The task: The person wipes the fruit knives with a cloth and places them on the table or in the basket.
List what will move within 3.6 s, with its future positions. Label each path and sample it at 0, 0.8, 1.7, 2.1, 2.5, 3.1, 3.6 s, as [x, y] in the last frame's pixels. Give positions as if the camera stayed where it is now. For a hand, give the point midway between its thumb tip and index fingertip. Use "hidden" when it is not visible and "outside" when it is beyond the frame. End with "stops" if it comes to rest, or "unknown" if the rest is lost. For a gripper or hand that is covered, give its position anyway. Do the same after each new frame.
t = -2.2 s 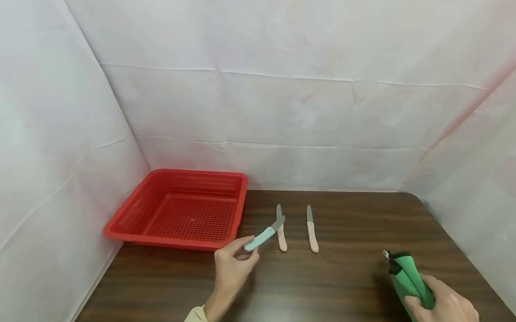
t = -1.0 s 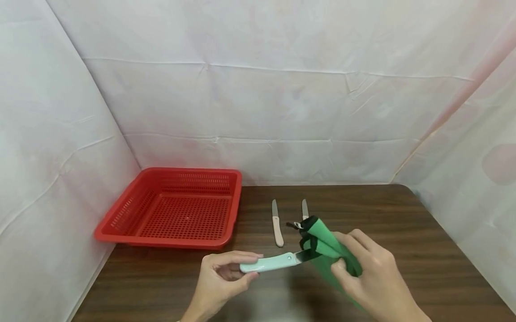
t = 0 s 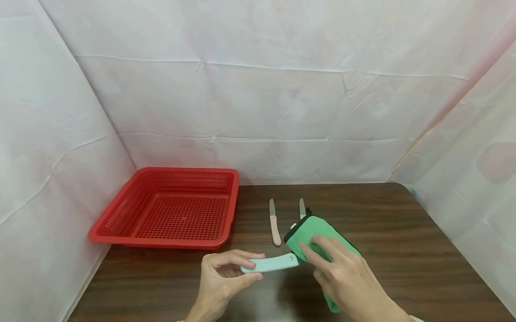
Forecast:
light blue-handled fruit knife: [281, 262] [275, 264] [280, 264] [274, 265] [270, 265] [275, 267] hidden
green cloth with black trim: [320, 241] [344, 240] [312, 248] [320, 250] [331, 249] [328, 244] hidden
left hand: [255, 275] [244, 279] [251, 274] [243, 278] [237, 278] [243, 280] unknown
right hand: [310, 258] [343, 245] [310, 265] [322, 267] [333, 262] [327, 257] unknown

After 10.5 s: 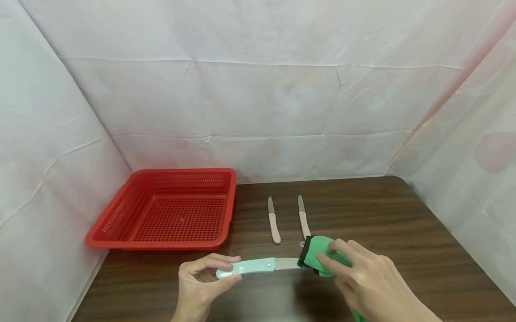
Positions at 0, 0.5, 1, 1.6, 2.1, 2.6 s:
green cloth with black trim: [325, 256] [314, 247] [303, 254] [318, 257] [320, 251] hidden
right hand: [330, 267] [317, 260] [303, 267] [323, 269] [325, 263] unknown

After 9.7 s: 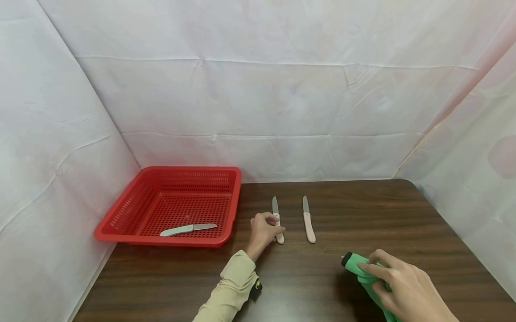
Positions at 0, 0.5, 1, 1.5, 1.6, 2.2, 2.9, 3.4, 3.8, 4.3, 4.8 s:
pink-handled fruit knife: [277, 220] [276, 221] [272, 219] [269, 211] [270, 210] [277, 209] [282, 227] [278, 253] [280, 266] [275, 271] [266, 269]
green cloth with black trim: [368, 279] [369, 280] [369, 281] [371, 279] [371, 279] [373, 278] [370, 270] [351, 261] [328, 256] [304, 264] [324, 264]
left hand: [280, 228] [275, 229] [268, 224] [262, 214] [262, 213] [266, 214] [266, 233] [254, 262] [253, 276] [251, 279] [239, 279]
right hand: [370, 277] [371, 280] [371, 281] [374, 278] [374, 278] [375, 274] [371, 261] [352, 254] [327, 260] [305, 279] [328, 276]

